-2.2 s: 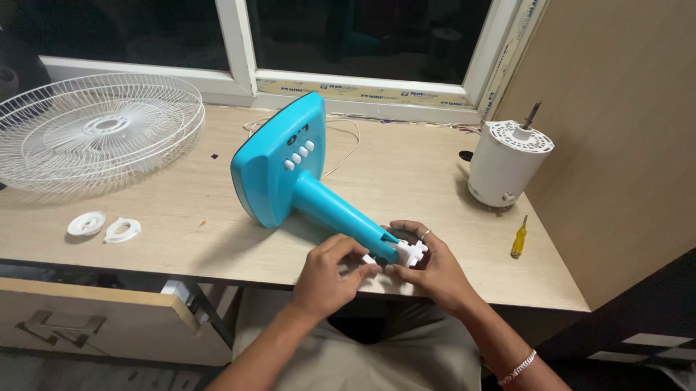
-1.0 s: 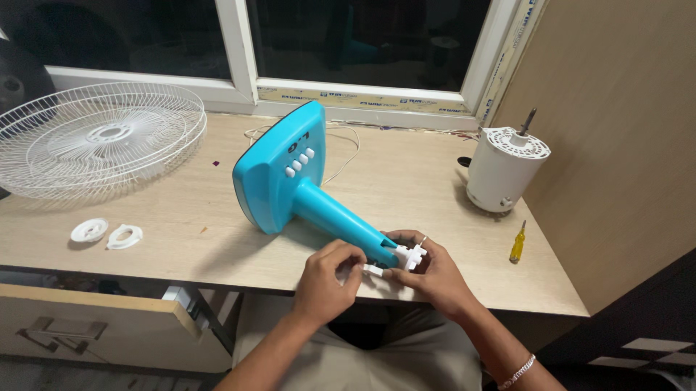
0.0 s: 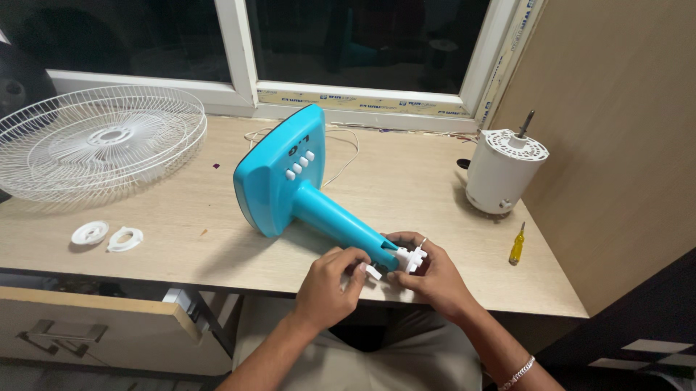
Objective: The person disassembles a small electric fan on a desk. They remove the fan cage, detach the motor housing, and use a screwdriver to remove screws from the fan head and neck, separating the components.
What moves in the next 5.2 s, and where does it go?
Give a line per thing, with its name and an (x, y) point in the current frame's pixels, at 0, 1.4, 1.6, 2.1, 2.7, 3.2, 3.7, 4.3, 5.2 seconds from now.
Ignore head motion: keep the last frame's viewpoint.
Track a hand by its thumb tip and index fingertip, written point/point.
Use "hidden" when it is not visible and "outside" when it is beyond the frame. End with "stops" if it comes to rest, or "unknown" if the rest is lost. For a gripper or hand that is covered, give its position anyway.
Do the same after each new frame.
white wing knob bolt: (373, 272) (372, 274) (372, 272) (368, 274) (362, 275) (356, 257) (353, 255) (352, 251) (346, 245)
left hand: (363, 268)/(366, 262) (380, 291)/(356, 289) (374, 283)/(360, 269) (381, 286)/(365, 267) (382, 285)/(360, 271) (371, 262)/(360, 242) (365, 258)/(356, 237) (363, 254)/(355, 238) (352, 246)/(350, 236)
right hand: (391, 278)/(385, 242) (391, 277)/(386, 241) (391, 277)/(386, 241) (392, 277)/(386, 241) (394, 277)/(386, 241) (387, 269)/(391, 234) (395, 255)/(409, 218) (396, 260)/(409, 218) (416, 243)/(426, 213)

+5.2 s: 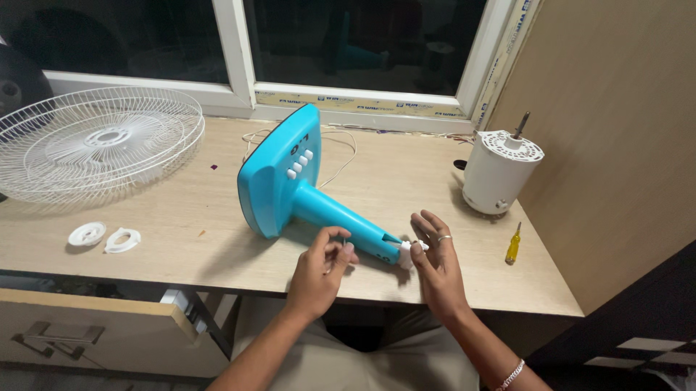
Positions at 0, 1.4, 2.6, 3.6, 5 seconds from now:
white wing knob bolt: (344, 245) (354, 265) (279, 260) (77, 248) (77, 248)
left hand: (350, 247)/(348, 237) (365, 270)/(362, 251) (290, 259)/(287, 248) (70, 252)/(62, 248) (240, 263)/(248, 254)
right hand: (414, 243)/(423, 213) (370, 286)/(368, 266) (308, 291)/(294, 262) (248, 289)/(242, 268) (316, 297)/(297, 283)

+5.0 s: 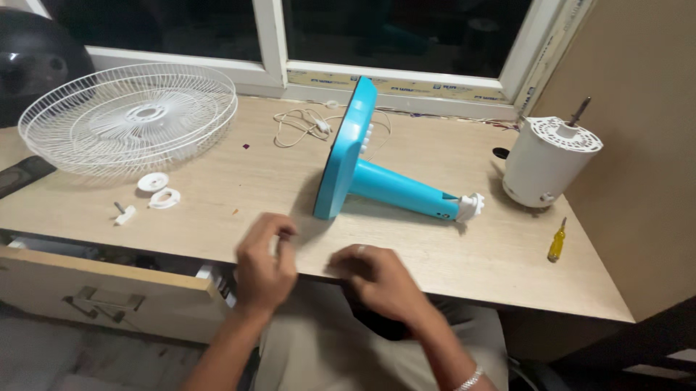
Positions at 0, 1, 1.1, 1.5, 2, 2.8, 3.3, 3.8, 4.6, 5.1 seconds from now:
teal fan stand with white neck joint: (364, 176) (362, 170) (365, 167) (393, 159) (429, 164) (434, 172) (429, 172) (431, 174) (435, 178) (437, 176)
yellow screwdriver: (558, 241) (558, 241) (558, 241) (558, 241) (558, 241) (558, 241) (560, 246) (432, 248) (413, 256) (412, 249)
left hand: (281, 239)/(289, 231) (387, 191)/(384, 191) (389, 192)/(386, 192) (399, 189)/(381, 188) (357, 186)/(381, 200) (358, 236)/(359, 207) (351, 230)/(345, 199) (357, 235)/(347, 197) (358, 239)/(352, 205) (358, 239)/(352, 204)
right hand: (353, 278)/(334, 263) (449, 239)/(462, 209) (441, 241)/(457, 214) (419, 263)/(439, 239) (374, 258)/(379, 242) (521, 238)/(535, 230) (546, 257)/(554, 246) (445, 260)/(430, 248) (400, 253)/(399, 248) (397, 251)/(396, 242)

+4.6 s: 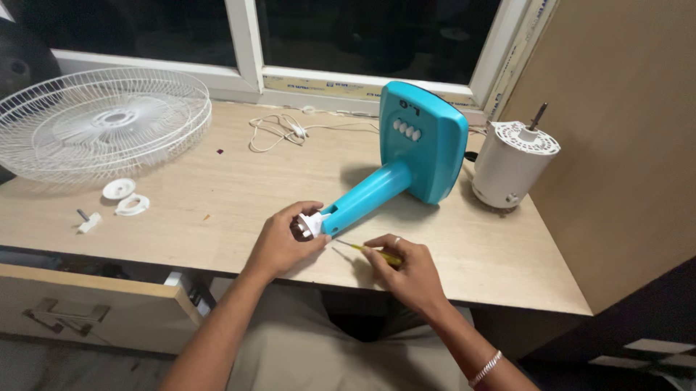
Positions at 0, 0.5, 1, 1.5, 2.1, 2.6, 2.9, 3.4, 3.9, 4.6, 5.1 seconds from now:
yellow screwdriver: (371, 252) (371, 246) (369, 247) (366, 246) (355, 245) (362, 246) (357, 247) (363, 248) (357, 246) (365, 248) (364, 248)

